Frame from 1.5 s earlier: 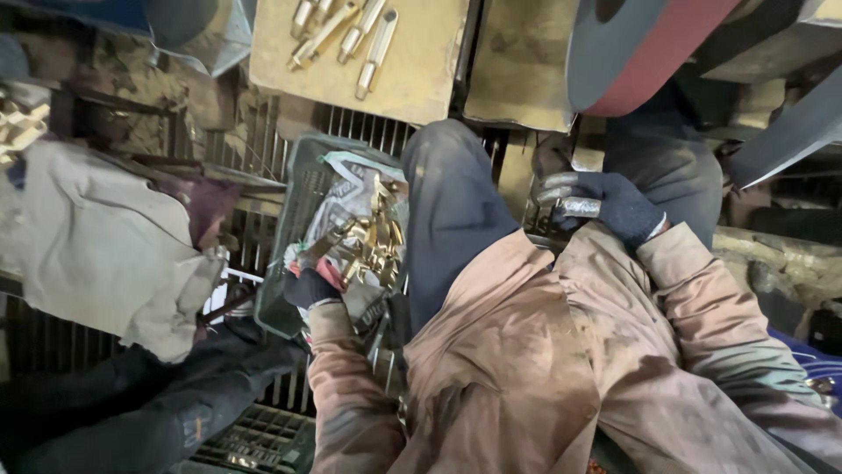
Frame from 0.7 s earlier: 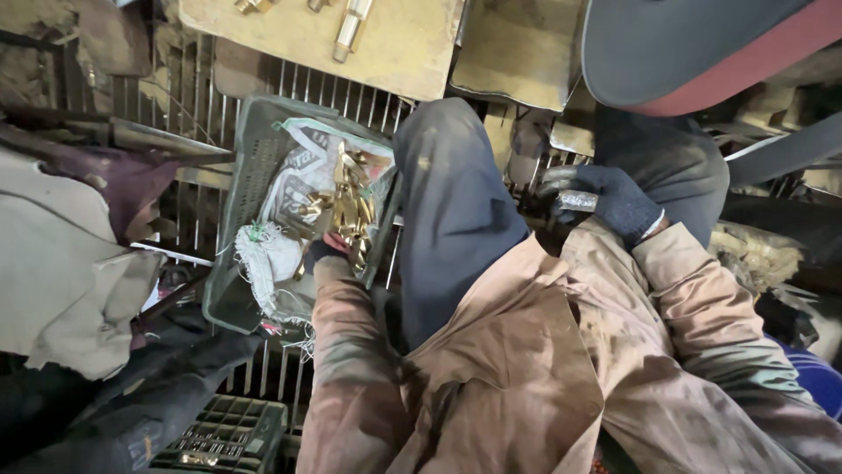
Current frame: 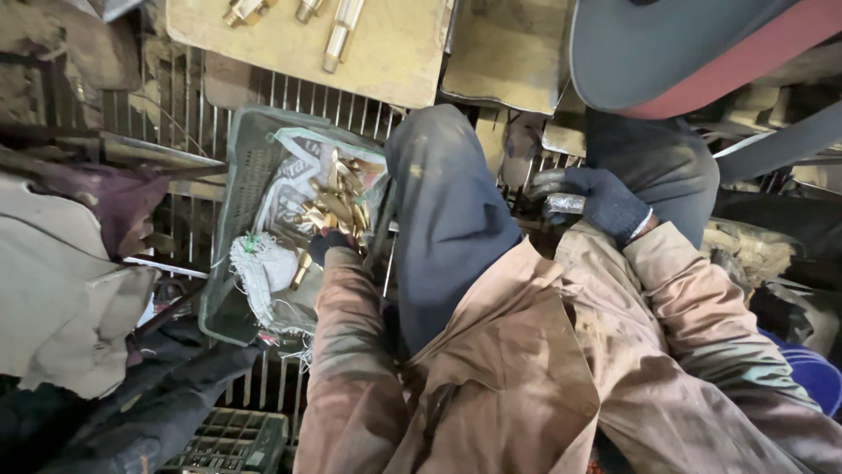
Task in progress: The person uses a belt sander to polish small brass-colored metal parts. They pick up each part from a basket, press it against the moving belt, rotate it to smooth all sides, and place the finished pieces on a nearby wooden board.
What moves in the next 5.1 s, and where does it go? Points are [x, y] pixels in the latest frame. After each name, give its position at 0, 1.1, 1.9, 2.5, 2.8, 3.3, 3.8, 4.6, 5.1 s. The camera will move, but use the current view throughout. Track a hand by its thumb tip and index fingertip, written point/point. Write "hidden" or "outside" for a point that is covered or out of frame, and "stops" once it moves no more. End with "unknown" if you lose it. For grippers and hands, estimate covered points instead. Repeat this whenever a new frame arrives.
left hand: [325, 222]/[338, 230] [457, 114]/[464, 95] [465, 114]/[465, 96] [483, 141]/[472, 132] [476, 135]/[467, 128] [475, 111]/[473, 100] [470, 104]/[469, 95] [406, 135]/[402, 98] [291, 241]/[275, 230]
right hand: [551, 204]/[535, 183] [538, 183]/[525, 174] [530, 164]/[515, 156] [370, 311]/[324, 267] [357, 348]/[306, 321] [496, 132]/[490, 131] [468, 170]/[462, 159] [477, 189]/[469, 176] [482, 193]/[473, 181]

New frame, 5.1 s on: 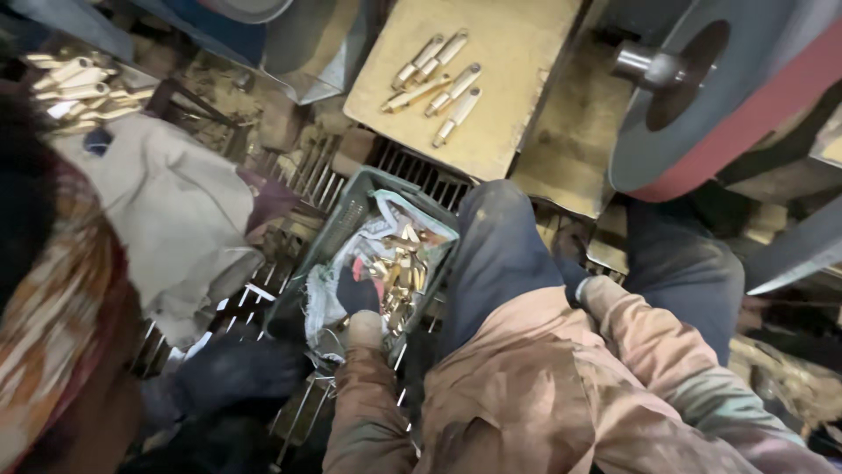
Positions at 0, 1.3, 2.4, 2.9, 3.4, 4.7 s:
left hand: [366, 275]/[358, 262] [510, 190]/[509, 179] [510, 194]/[512, 182] [512, 197]/[511, 180] [510, 198]/[507, 186] [517, 193]/[513, 187]
right hand: [532, 274]/[525, 266] [512, 264]/[503, 255] [516, 277]/[506, 266] [526, 284]/[515, 272] [521, 283]/[510, 271] [511, 282]/[498, 267]

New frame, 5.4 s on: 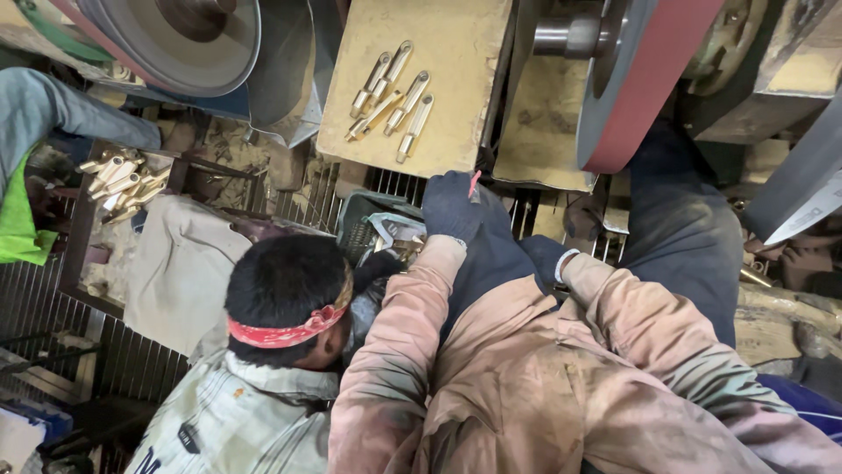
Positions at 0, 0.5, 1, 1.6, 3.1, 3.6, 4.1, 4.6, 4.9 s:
left hand: [475, 188]/[470, 187] [474, 199]/[468, 189] [473, 195]/[468, 188] [472, 194]/[468, 186] [470, 199]/[468, 185] [472, 199]/[470, 183] [469, 197]/[466, 188] [509, 187]/[502, 194] [509, 183]/[503, 192]
right hand: [506, 275]/[492, 261] [514, 276]/[501, 262] [515, 273]/[508, 261] [513, 274]/[506, 264] [511, 277]/[503, 263] [511, 277]/[501, 262] [508, 275]/[500, 263] [523, 277]/[515, 262] [524, 281]/[522, 269]

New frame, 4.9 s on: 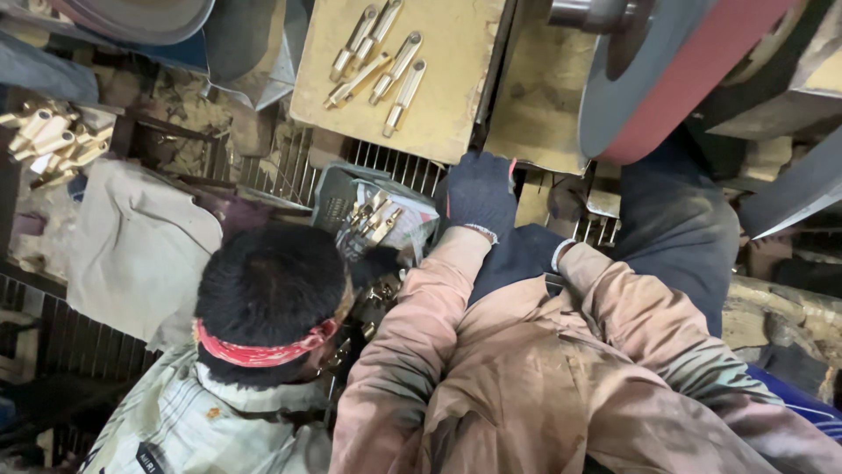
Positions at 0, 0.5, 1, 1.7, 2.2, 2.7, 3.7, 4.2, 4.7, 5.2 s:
left hand: [511, 166]/[503, 174] [507, 166]/[499, 173] [504, 166]/[496, 173] [503, 167]/[495, 173] [501, 172]/[494, 172] [501, 178]/[493, 171] [500, 176]/[493, 168] [502, 177]/[494, 169] [499, 178]/[492, 170] [495, 181]/[491, 170]

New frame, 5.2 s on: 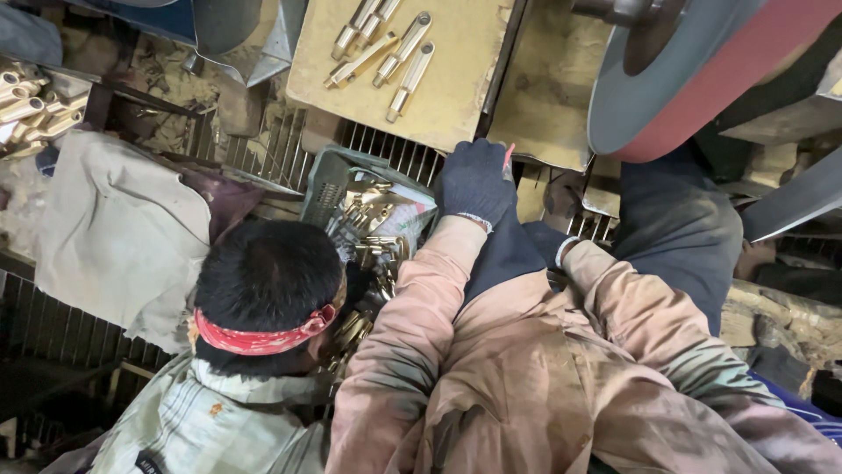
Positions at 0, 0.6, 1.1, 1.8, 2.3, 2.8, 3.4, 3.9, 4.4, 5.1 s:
right hand: [513, 255]/[509, 244] [509, 254]/[503, 243] [505, 252]/[500, 244] [504, 249]/[497, 238] [501, 248]/[493, 236] stops

